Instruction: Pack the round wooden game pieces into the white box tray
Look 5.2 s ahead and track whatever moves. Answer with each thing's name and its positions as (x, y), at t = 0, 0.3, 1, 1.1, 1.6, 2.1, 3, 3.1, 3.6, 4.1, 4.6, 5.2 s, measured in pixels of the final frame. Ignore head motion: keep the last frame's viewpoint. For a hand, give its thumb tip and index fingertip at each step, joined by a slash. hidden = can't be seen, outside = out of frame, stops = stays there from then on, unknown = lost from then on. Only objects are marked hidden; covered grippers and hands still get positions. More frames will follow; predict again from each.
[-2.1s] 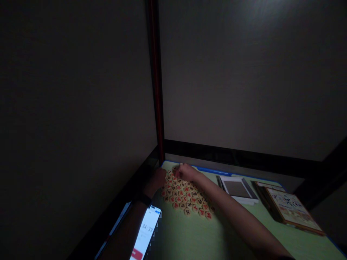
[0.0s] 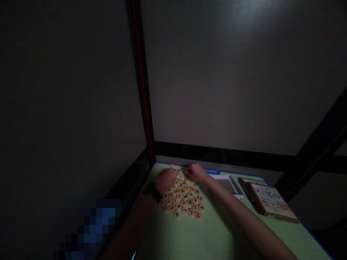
left hand: (174, 176)/(176, 178) (174, 173)/(175, 171) (155, 175)/(157, 180) (155, 175)/(156, 180) (165, 172)/(169, 172) (174, 171)/(176, 173) (171, 176)/(175, 178) (170, 177)/(174, 179) (168, 175)/(174, 176) (164, 168)/(170, 165) (164, 166)/(168, 164) (163, 169)/(165, 169)
right hand: (190, 174)/(186, 177) (179, 177)/(173, 173) (172, 178)/(169, 181) (175, 175)/(172, 178) (185, 176)/(181, 177) (184, 175)/(180, 175) (189, 176)/(186, 179) (189, 176)/(186, 178) (191, 175)/(188, 177) (196, 175)/(191, 177) (197, 176)/(192, 179) (175, 173)/(171, 175)

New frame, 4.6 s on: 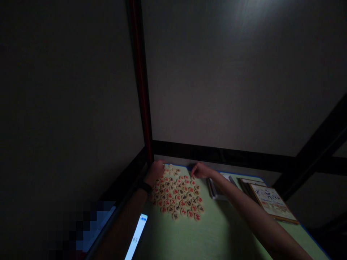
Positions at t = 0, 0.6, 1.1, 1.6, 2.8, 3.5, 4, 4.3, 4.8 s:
left hand: (162, 166)/(166, 164) (161, 169)/(163, 169) (157, 170)/(158, 172) (154, 172)/(157, 174) unknown
right hand: (196, 176)/(191, 179) (173, 173)/(169, 175) (166, 171)/(163, 173) (163, 175)/(160, 175) (174, 175)/(171, 178) (176, 175)/(168, 177) (176, 168)/(172, 169) (174, 172)/(171, 173) (176, 171)/(172, 173)

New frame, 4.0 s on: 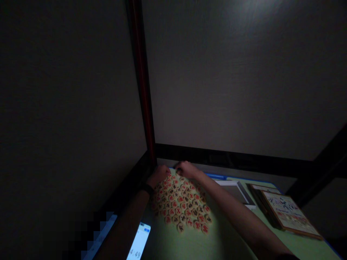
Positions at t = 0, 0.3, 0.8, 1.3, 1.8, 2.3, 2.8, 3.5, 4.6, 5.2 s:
white box tray: (234, 194) (234, 194) (234, 194) (234, 194) (234, 194) (230, 195) (242, 222) outside outside outside
left hand: (167, 174)/(170, 176) (166, 173)/(169, 176) (160, 177)/(160, 181) (158, 183)/(160, 185) (179, 191)/(179, 190) (216, 230)/(217, 223) (210, 225)/(212, 215) (215, 243)/(209, 250) (222, 256)/outside (222, 254)/(216, 256)
right hand: (181, 172)/(176, 173) (178, 177)/(175, 178) (180, 176)/(176, 178) (185, 179)/(180, 182) (196, 182)/(194, 185) (236, 208)/(230, 205) (249, 246)/(245, 247) (243, 250)/(237, 236) (194, 188)/(190, 191) (184, 180)/(180, 178)

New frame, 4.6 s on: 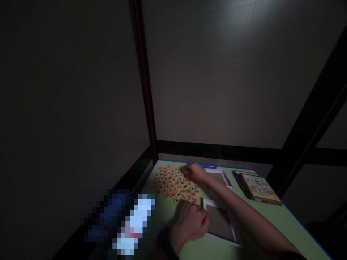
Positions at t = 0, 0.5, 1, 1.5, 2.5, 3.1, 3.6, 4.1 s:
round wooden game piece: hidden hidden (191, 171) (205, 204) stops
left hand: (207, 216)/(204, 222) (207, 214)/(204, 219) (183, 182)/(184, 185) (161, 166)/(164, 165) (163, 168)/(165, 168) (164, 166)/(166, 166) stops
right hand: (188, 173)/(186, 176) (181, 169)/(178, 169) (194, 176)/(188, 175) (211, 206)/(207, 204) (207, 206)/(203, 198) (210, 203)/(203, 198) (211, 202)/(204, 198) (212, 201)/(205, 198)

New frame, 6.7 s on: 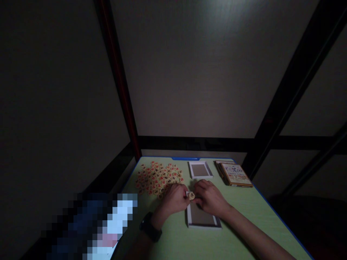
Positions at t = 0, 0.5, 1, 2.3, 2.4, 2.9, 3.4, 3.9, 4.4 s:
left hand: (187, 197)/(187, 198) (189, 199)/(189, 199) (190, 200)/(188, 199) (185, 188)/(186, 192) (187, 187)/(187, 195) (189, 194)/(189, 206) (189, 196)/(191, 206) (190, 197)/(191, 206) (185, 191)/(185, 191)
right hand: (194, 198)/(194, 196) (191, 199)/(191, 197) (191, 200)/(192, 198) (192, 196)/(194, 196) (193, 186)/(193, 187) (180, 170)/(181, 171) (179, 167)/(176, 164) (174, 168)/(174, 167) (177, 166)/(174, 164)

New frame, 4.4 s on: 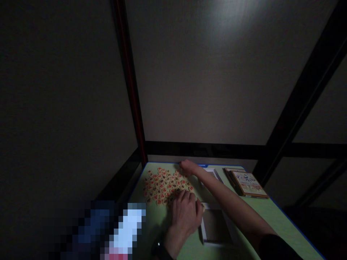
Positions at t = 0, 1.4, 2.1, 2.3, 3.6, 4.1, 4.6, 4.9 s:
left hand: (196, 201)/(196, 201) (201, 211)/(200, 204) stops
right hand: (185, 173)/(181, 171) (212, 211)/(207, 210) (209, 209)/(203, 208) (209, 210)/(204, 209) (187, 184)/(186, 184) (178, 178)/(175, 176) (176, 178)/(172, 171) (198, 192)/(193, 187)

